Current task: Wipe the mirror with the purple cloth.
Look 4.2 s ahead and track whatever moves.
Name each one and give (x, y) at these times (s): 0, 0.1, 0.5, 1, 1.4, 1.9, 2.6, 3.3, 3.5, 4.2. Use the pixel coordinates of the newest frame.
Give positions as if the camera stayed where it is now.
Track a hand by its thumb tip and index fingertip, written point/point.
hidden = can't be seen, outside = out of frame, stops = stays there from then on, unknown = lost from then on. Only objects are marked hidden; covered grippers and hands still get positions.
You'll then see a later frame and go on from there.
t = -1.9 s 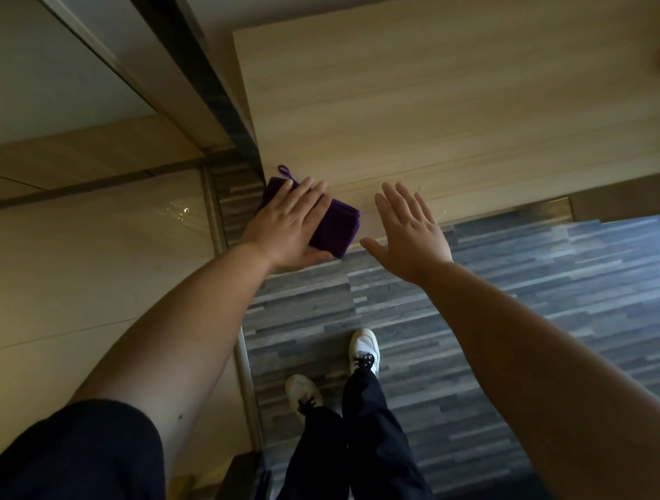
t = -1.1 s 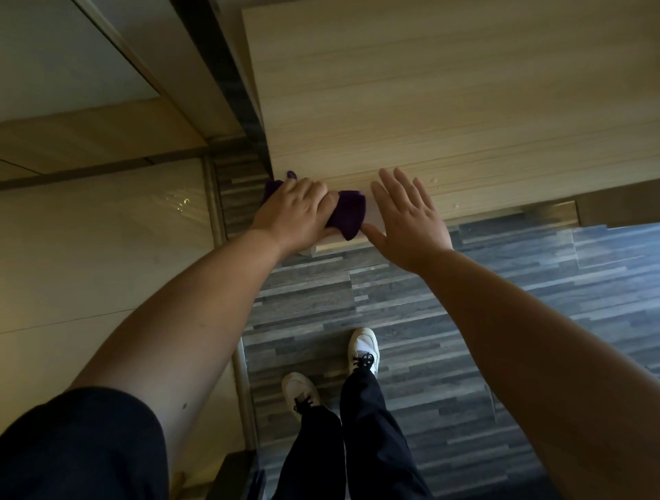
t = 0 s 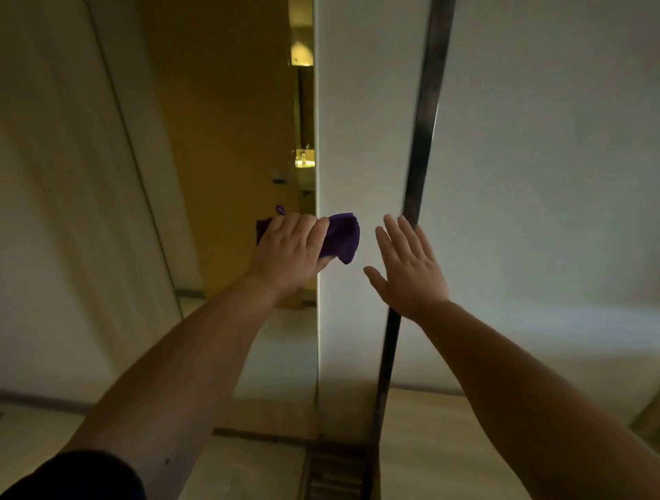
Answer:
purple cloth: (309, 237) (289, 217) (201, 158) (165, 113) (160, 82) (132, 29) outside outside (116, 25) (132, 64)
left hand: (330, 250)/(316, 220) (310, 232)/(295, 199) (230, 175)/(207, 135) (193, 127)/(168, 92) (185, 93)/(162, 62) (153, 35)/(136, 8) outside outside (141, 39)/outside (152, 71)/(138, 46)
right hand: (365, 263)/(380, 224) (348, 239)/(364, 201) (286, 189)/(303, 148) (253, 126)/(263, 92) (224, 81)/(234, 48) (195, 26)/outside (199, 9)/outside (201, 12)/outside (200, 12)/outside (227, 3)/outside

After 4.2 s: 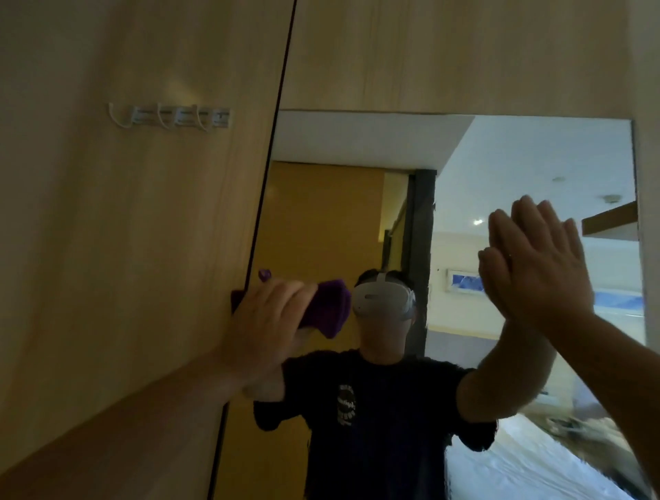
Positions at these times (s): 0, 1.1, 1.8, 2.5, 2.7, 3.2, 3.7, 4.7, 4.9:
purple cloth: (294, 307) (374, 200) (358, 318) (439, 125) (438, 194) (413, 345) (433, 301) (478, 276) (462, 343)
left hand: (315, 317)/(308, 281) (409, 218)/(399, 173) (384, 332)/(385, 295) (476, 129)/(470, 94) (476, 205)/(468, 170) (447, 371)/(444, 323) (454, 308)/(461, 275) (518, 297)/(509, 256) (496, 369)/(494, 324)
right hand: (490, 249)/(499, 222) (492, 249)/(500, 217) (545, 252)/(550, 217) (545, 256)/(548, 222) (546, 256)/(548, 221) (572, 247)/(578, 214) (590, 251)/(599, 216) (595, 250)/(598, 218) (596, 251)/(597, 219)

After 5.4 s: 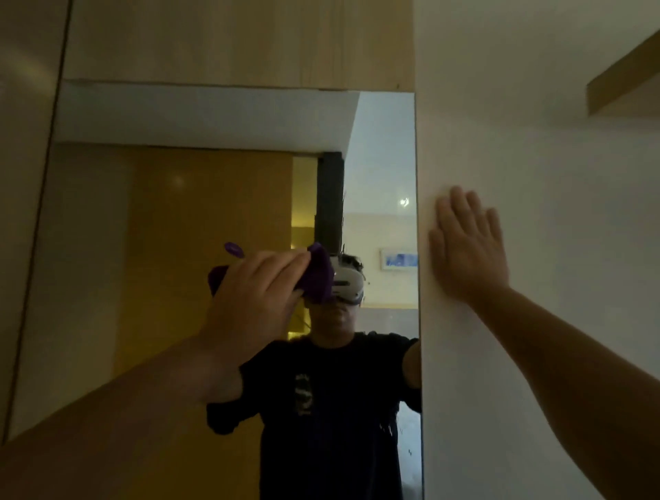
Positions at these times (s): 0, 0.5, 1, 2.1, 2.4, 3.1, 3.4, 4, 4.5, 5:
purple cloth: (273, 278) (360, 86) (363, 197) (357, 374) (253, 404) outside (55, 284) (57, 450) outside (144, 259)
left hand: (296, 282)/(299, 247) (391, 82)/(392, 48) (393, 215)/(394, 180) (365, 374)/(388, 350) (280, 406)/(288, 376) (21, 418)/(1, 381) (92, 296)/(79, 260) (93, 478)/(101, 427) outside (172, 267)/(174, 232)
right hand: (436, 227)/(446, 197) (435, 230)/(446, 196) (436, 228)/(446, 196) (439, 238)/(443, 210) (377, 289)/(386, 254) (186, 420)/(218, 367) (187, 419)/(212, 364) (191, 415)/(213, 366) (188, 420)/(212, 363) (268, 391)/(293, 341)

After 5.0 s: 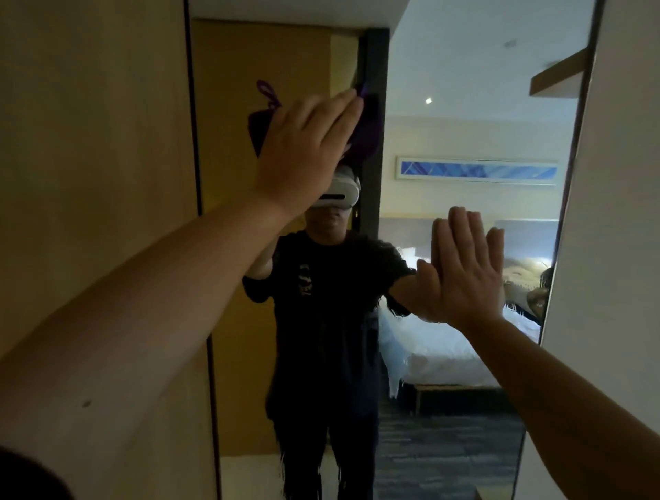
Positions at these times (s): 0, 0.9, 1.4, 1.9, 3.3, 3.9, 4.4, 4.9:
purple cloth: (313, 130) (313, 357) (354, 250) (406, 174) (473, 110) (470, 298) (466, 324) (540, 121)
left hand: (339, 140)/(348, 99) (339, 372)/(348, 343) (370, 256)/(385, 231) (436, 194)/(441, 154) (495, 123)/(502, 84) (496, 314)/(505, 282) (479, 323)/(497, 305) (575, 136)/(579, 92)
right hand: (425, 258)/(444, 216) (425, 257)/(446, 215) (479, 257)/(499, 217) (478, 258)/(493, 221) (513, 262)/(522, 224) (560, 251)/(567, 217) (564, 257)/(575, 221) (560, 259)/(572, 222)

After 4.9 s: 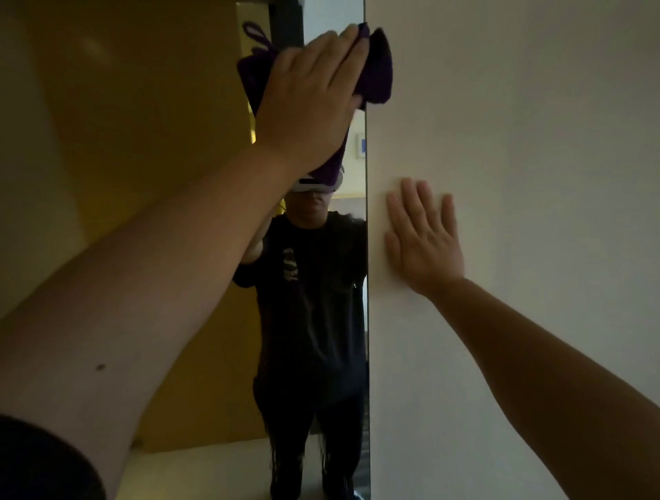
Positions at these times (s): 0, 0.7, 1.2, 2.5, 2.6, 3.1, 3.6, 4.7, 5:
purple cloth: (317, 76) (326, 341) (272, 372) outside outside (2, 267) (74, 437) (127, 337) (138, 456)
left hand: (355, 92)/(351, 38) (342, 355)/(360, 324) (285, 390)/(290, 346) outside outside (59, 297)/(52, 249) (98, 447)/(112, 427) (159, 350)/(167, 326) (160, 463)/(178, 446)
right hand: (389, 231)/(396, 189) (392, 228)/(397, 188) (366, 279)/(361, 256) (200, 329)/(212, 280) (201, 324)/(214, 278) (204, 321)/(214, 277) (200, 324)/(207, 278) (241, 357)/(241, 319) (240, 355)/(244, 318)

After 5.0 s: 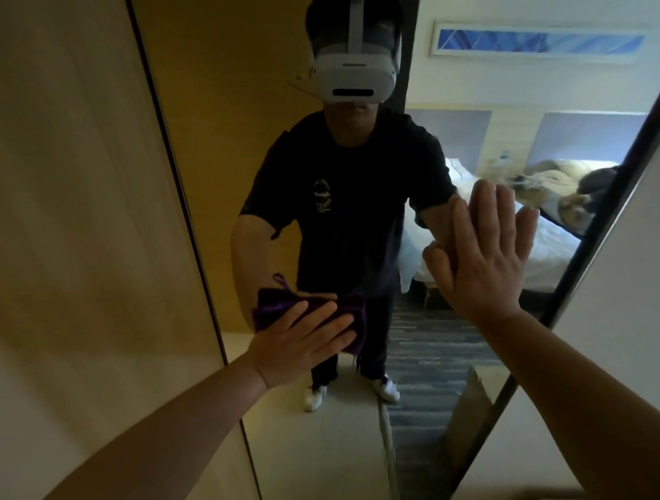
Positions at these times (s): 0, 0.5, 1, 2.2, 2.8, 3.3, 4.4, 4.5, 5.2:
purple cloth: (309, 326) (312, 323) (452, 113) (496, 80) (465, 306) (487, 273) (490, 370) (481, 365) (303, 357)
left hand: (326, 336)/(352, 323) (332, 329)/(352, 322) (473, 122)/(509, 96) (511, 94)/(567, 58) (480, 313)/(512, 303) (511, 282)/(535, 270) (507, 384)/(531, 372) (503, 381)/(524, 366) (315, 358)/(343, 344)
right hand: (435, 239)/(463, 193) (477, 250)/(504, 196) (504, 243)/(538, 193) (581, 224)/(620, 166) (595, 215)/(623, 169) (626, 261)/outside (621, 259)/outside (625, 260)/outside (443, 321)/(460, 265)

